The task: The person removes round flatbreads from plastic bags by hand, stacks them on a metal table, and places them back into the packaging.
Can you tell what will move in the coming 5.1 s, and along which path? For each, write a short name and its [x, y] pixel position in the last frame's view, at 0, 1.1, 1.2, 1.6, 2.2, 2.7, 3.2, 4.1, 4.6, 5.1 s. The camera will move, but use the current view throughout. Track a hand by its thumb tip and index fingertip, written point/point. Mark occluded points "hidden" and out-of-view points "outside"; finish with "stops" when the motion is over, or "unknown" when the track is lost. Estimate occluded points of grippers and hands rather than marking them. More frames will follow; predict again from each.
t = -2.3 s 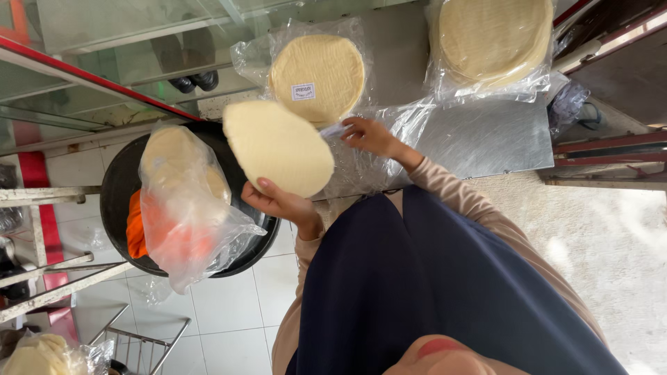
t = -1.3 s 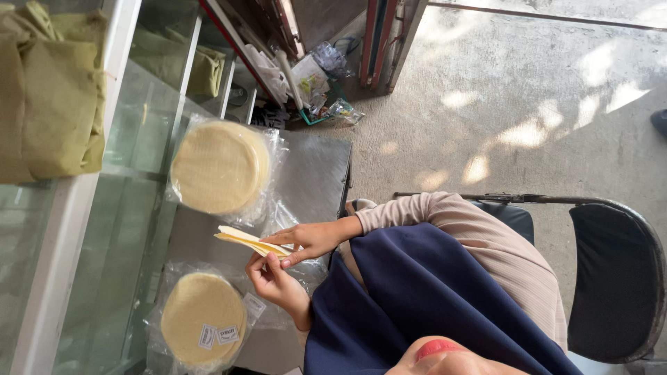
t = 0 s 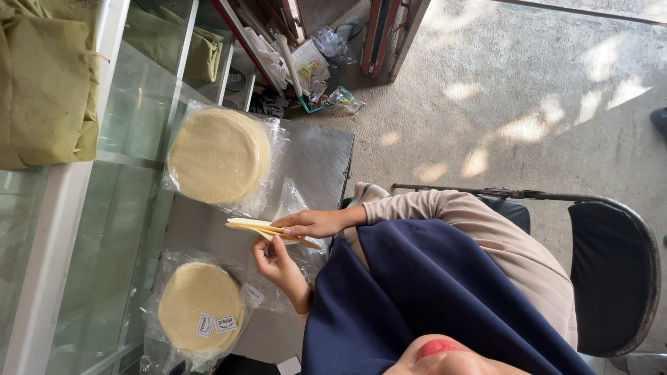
stack of round flatbreads: [271, 231] [228, 271] [219, 284] [148, 361] stops
thin bunch of round flatbreads: hidden [270, 210] [264, 216] [233, 261] [212, 272] [216, 264] [218, 262] [233, 252] [219, 257] [234, 250]
left hand: [275, 236]/[272, 237] [238, 290]/[228, 289] [237, 292]/[223, 298] [212, 300]/[208, 284] [233, 278]/[233, 276] [242, 265]/[239, 267] [244, 263]/[242, 262] [244, 269]/[244, 266] [238, 270]/[238, 258] [237, 264]/[239, 263]
right hand: [286, 233]/[270, 228] [274, 203]/[267, 201] [268, 209]/[257, 205] [249, 227]/[239, 228] [247, 280]/[225, 271] [251, 259]/[242, 256] [248, 256]/[247, 253] [253, 237]/[254, 242] [251, 266]/[249, 258] [250, 241]/[253, 244]

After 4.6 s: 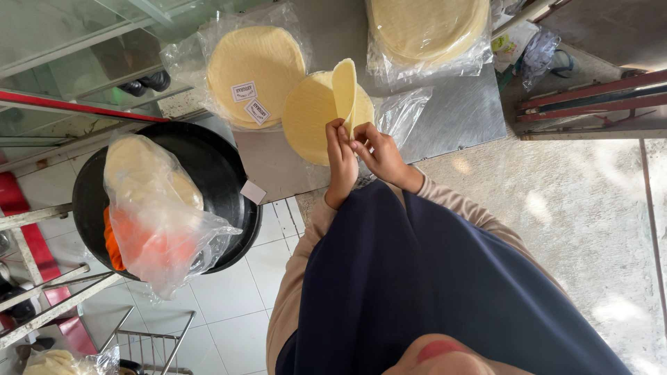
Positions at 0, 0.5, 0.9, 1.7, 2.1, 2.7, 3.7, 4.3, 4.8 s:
thin bunch of round flatbreads: [346, 102] [359, 114] [343, 112] [312, 127] [351, 120] [371, 112] [374, 124] [340, 130] [340, 122]
single round flatbread: hidden hidden [372, 108] [503, 104] [454, 117] [455, 115] [455, 115] hidden hidden
single round flatbread: hidden hidden hidden hidden hidden hidden [415, 113] [471, 107] [485, 113]
left hand: [340, 129]/[347, 122] [351, 126]/[348, 127] [324, 121]/[328, 127] [296, 111]/[301, 101] [347, 111]/[351, 119] [373, 124]/[373, 124] [352, 121]/[358, 120] [282, 123]/[298, 105] [325, 110]/[327, 104]
right hand: [352, 141]/[357, 134] [372, 127]/[368, 131] [402, 98]/[396, 105] [456, 106]/[457, 104] [416, 122]/[418, 120] [376, 136]/[385, 120] [409, 111]/[406, 112] [497, 100]/[477, 89] [442, 107]/[444, 103]

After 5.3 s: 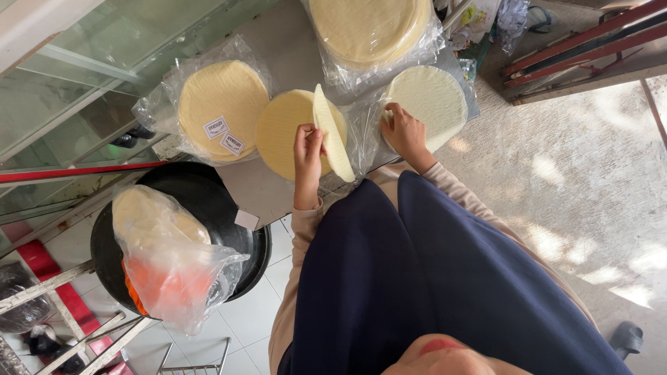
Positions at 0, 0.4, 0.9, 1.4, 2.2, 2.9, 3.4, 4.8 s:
thin bunch of round flatbreads: [332, 133] [343, 134] [340, 127] [311, 151] [320, 147] [316, 151] [339, 146] [333, 119]
single round flatbread: hidden hidden [362, 118] [421, 119] [432, 112] [427, 110] stops
left hand: [319, 131]/[320, 130] [346, 132]/[346, 132] [323, 133]/[329, 132] [251, 152]/[260, 132] [289, 135]/[289, 136] [308, 131]/[306, 132] [337, 132]/[335, 131] [300, 135]/[299, 132]
right hand: [382, 120]/[388, 109] [372, 136]/[376, 124] [379, 119]/[376, 122] [486, 92]/[467, 82] [397, 111]/[400, 109] [388, 122]/[389, 105] [373, 134]/[374, 124] [405, 101]/[402, 100]

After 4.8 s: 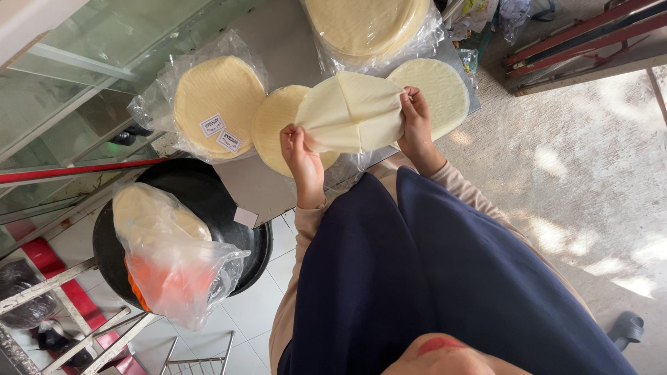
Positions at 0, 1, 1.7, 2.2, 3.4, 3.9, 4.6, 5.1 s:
thin bunch of round flatbreads: [331, 115] [245, 179] [276, 153] [328, 122] [455, 92] [431, 98] [426, 103] [426, 102]
single round flatbread: [375, 109] [519, 60] [425, 103] [427, 105] [427, 105] hidden hidden hidden
left hand: [298, 131]/[297, 129] [211, 161]/[208, 155] [253, 142]/[251, 137] [331, 123]/[325, 107] [400, 144]/[404, 130] [390, 123]/[390, 119] [393, 116]/[388, 123] [397, 121]/[393, 123]
right hand: [405, 95]/[402, 95] [484, 78]/[483, 75] [384, 107]/[386, 105] [397, 109]/[393, 104] [430, 100]/[429, 91] [399, 128]/[393, 114] [457, 84]/[466, 71] [453, 83]/[463, 68]

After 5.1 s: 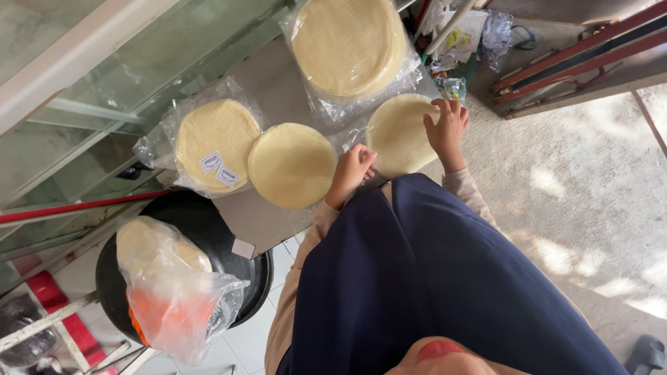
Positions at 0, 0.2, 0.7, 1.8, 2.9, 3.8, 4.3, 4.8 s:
stack of round flatbreads: [292, 166] [292, 166] [289, 167] [270, 181] [248, 192] [234, 198] stops
thin bunch of round flatbreads: hidden hidden hidden hidden [304, 165] [269, 183] [282, 183] [272, 179]
left hand: [374, 154]/[372, 156] [319, 149]/[313, 142] [257, 175]/[252, 180] [272, 192]/[275, 196] [237, 202]/[229, 198] [276, 205]/[275, 198] [265, 196]/[261, 197] [274, 194]/[274, 193]
right hand: [426, 117]/[434, 104] [391, 128]/[391, 116] [325, 190]/[318, 172] [279, 197]/[274, 178] [317, 154]/[313, 157] [285, 195]/[286, 193] [307, 169]/[305, 171] [277, 179]/[276, 174]

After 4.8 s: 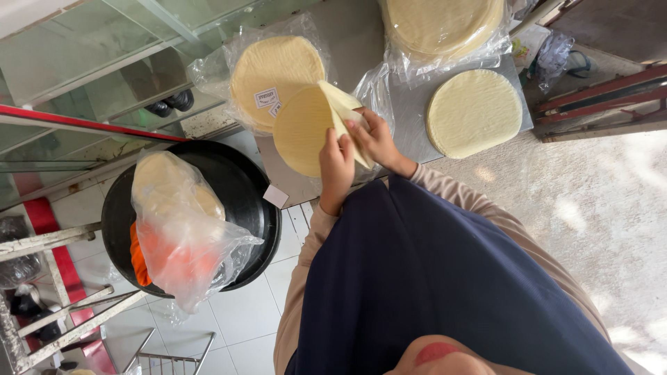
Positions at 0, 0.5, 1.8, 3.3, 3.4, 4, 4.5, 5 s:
thin bunch of round flatbreads: [345, 120] [329, 157] [343, 135] [359, 130] stops
single round flatbread: hidden [431, 134] [480, 110] stops
left hand: [344, 136]/[342, 136] [270, 148]/[284, 133] [337, 140]/[335, 136] [371, 142]/[370, 136] [373, 144]/[373, 139] [367, 145]/[365, 143] [364, 146]/[361, 134] [370, 150]/[367, 146]
right hand: [352, 121]/[350, 116] [475, 90]/[459, 98] [433, 122]/[437, 108] [377, 147]/[374, 148] [383, 141]/[378, 143] [379, 147]/[376, 152] [379, 148]/[375, 151] [382, 144]/[378, 147]

